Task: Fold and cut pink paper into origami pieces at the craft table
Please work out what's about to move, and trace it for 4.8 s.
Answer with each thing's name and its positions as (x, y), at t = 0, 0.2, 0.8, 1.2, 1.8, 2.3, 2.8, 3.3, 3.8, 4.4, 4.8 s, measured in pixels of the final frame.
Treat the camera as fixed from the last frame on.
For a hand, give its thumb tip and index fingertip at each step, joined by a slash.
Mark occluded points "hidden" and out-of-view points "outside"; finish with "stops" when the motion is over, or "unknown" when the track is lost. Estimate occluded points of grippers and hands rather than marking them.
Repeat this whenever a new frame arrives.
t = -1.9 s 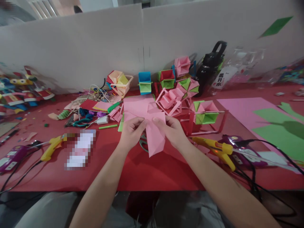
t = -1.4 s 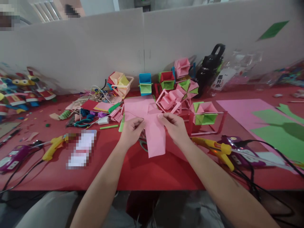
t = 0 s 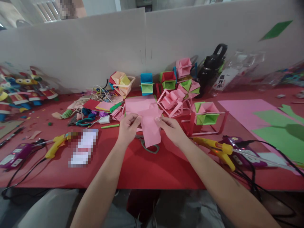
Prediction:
pink origami paper: (150, 127) (151, 129) (149, 125) (149, 126) (146, 142) (148, 146) (145, 147) (144, 126) (149, 131) (151, 135) (151, 132)
left hand: (142, 117)/(141, 121) (143, 117)/(142, 121) (138, 115)/(137, 119) (140, 118)/(138, 120) (144, 132)/(144, 134) (143, 140)/(140, 142) (147, 136)/(143, 141) (139, 121)/(139, 122) (145, 125)/(144, 128) (151, 125)/(146, 125) (146, 125)/(147, 120)
right hand: (156, 118)/(159, 128) (155, 119)/(162, 128) (155, 120)/(161, 128) (155, 121)/(158, 128) (149, 135)/(158, 138) (150, 128)/(160, 134) (150, 127)/(162, 133) (152, 123)/(152, 123) (155, 119)/(157, 126) (150, 126)/(150, 127) (156, 123)/(150, 119)

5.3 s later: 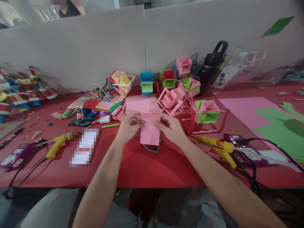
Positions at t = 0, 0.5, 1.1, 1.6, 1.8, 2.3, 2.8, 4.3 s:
pink origami paper: (150, 130) (150, 132) (148, 132) (150, 133) (150, 132) (149, 133) (153, 135) (150, 124)
left hand: (144, 124)/(142, 117) (142, 123)/(146, 121) (149, 125)/(146, 123) (149, 129)/(150, 123) (149, 129)/(151, 123) (149, 126)/(151, 124) (153, 130)/(150, 128) (144, 123)/(140, 121)
right hand: (155, 123)/(150, 117) (158, 125)/(149, 121) (156, 123)/(151, 118) (152, 124)/(149, 123) (152, 124)/(149, 123) (151, 124)/(151, 126) (152, 123)/(154, 127) (152, 132)/(144, 123)

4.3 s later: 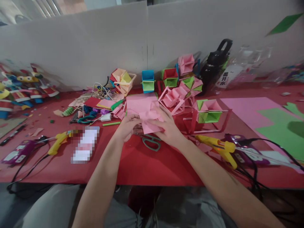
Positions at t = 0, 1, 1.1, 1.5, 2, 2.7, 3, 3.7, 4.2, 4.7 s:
pink origami paper: (151, 122) (154, 125) (154, 125) (154, 127) (155, 128) (153, 127) (151, 127) (150, 128) (151, 132) (149, 133)
left hand: (145, 121)/(141, 120) (151, 127)/(148, 127) (151, 127)/(149, 127) (153, 127)/(152, 127) (149, 126)/(154, 123) (148, 121)/(148, 118) (148, 120)/(148, 117) (149, 122)/(148, 119) (150, 125)/(151, 123) (147, 125)/(148, 124)
right hand: (153, 131)/(144, 122) (152, 126)/(157, 127) (151, 126)/(160, 129) (151, 125)/(161, 128) (152, 123)/(154, 123) (154, 120)/(158, 124) (155, 120)/(162, 125) (153, 122)/(160, 126) (155, 122)/(158, 126) (151, 124)/(160, 131)

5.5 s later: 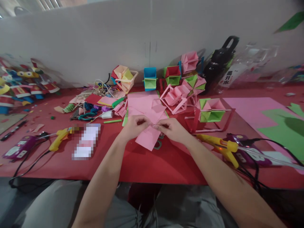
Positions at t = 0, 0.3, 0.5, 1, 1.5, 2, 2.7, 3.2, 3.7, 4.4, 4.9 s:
pink origami paper: (150, 134) (150, 126) (150, 126) (152, 124) (151, 122) (157, 124) (156, 126) (155, 127) (155, 128) (153, 122) (155, 115)
left hand: (151, 123)/(150, 126) (148, 119)/(144, 124) (148, 118)/(146, 122) (149, 118)/(148, 120) (146, 119)/(143, 123) (156, 125)/(156, 122) (153, 120)/(154, 120) (152, 121)/(156, 121) (152, 123)/(155, 122) (148, 117)/(148, 118) (154, 118)/(146, 118)
right hand: (152, 126)/(160, 133) (154, 122)/(159, 129) (156, 120)/(158, 124) (156, 119)/(158, 122) (149, 136)/(149, 125) (155, 121)/(160, 123) (155, 120)/(157, 123) (155, 121)/(158, 126) (155, 121)/(156, 124) (153, 128)/(153, 120) (158, 118)/(161, 110)

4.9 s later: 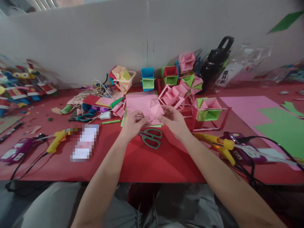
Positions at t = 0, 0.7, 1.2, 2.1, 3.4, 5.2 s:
pink origami paper: (153, 115) (155, 114) (152, 116) (155, 121) (153, 116) (152, 121)
left hand: (152, 118)/(144, 118) (155, 119)/(145, 119) (152, 118)/(145, 119) (154, 124)/(147, 122) (156, 123)/(145, 121) (151, 118)/(147, 119)
right hand: (156, 118)/(159, 110) (155, 117)/(157, 121) (159, 117)/(158, 117) (155, 122)/(152, 122) (157, 115)/(166, 125) (152, 118)/(156, 122)

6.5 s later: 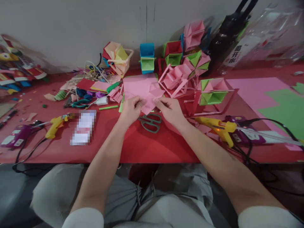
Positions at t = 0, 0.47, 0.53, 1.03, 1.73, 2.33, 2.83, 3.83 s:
pink origami paper: (149, 103) (149, 102) (149, 102) (150, 109) (153, 107) (147, 102) (147, 102) (153, 108)
left hand: (145, 101)/(144, 107) (144, 100)/(143, 107) (144, 100)/(145, 106) (153, 109)/(153, 99) (149, 105)/(153, 101) (145, 107)/(146, 92) (143, 104)/(143, 91) (147, 112)/(151, 103)
right hand: (154, 99)/(156, 110) (153, 102)/(155, 109) (153, 102)/(155, 108) (151, 107)/(150, 101) (151, 105)/(154, 98) (147, 110)/(149, 95) (144, 118)/(152, 87) (159, 97)/(159, 98)

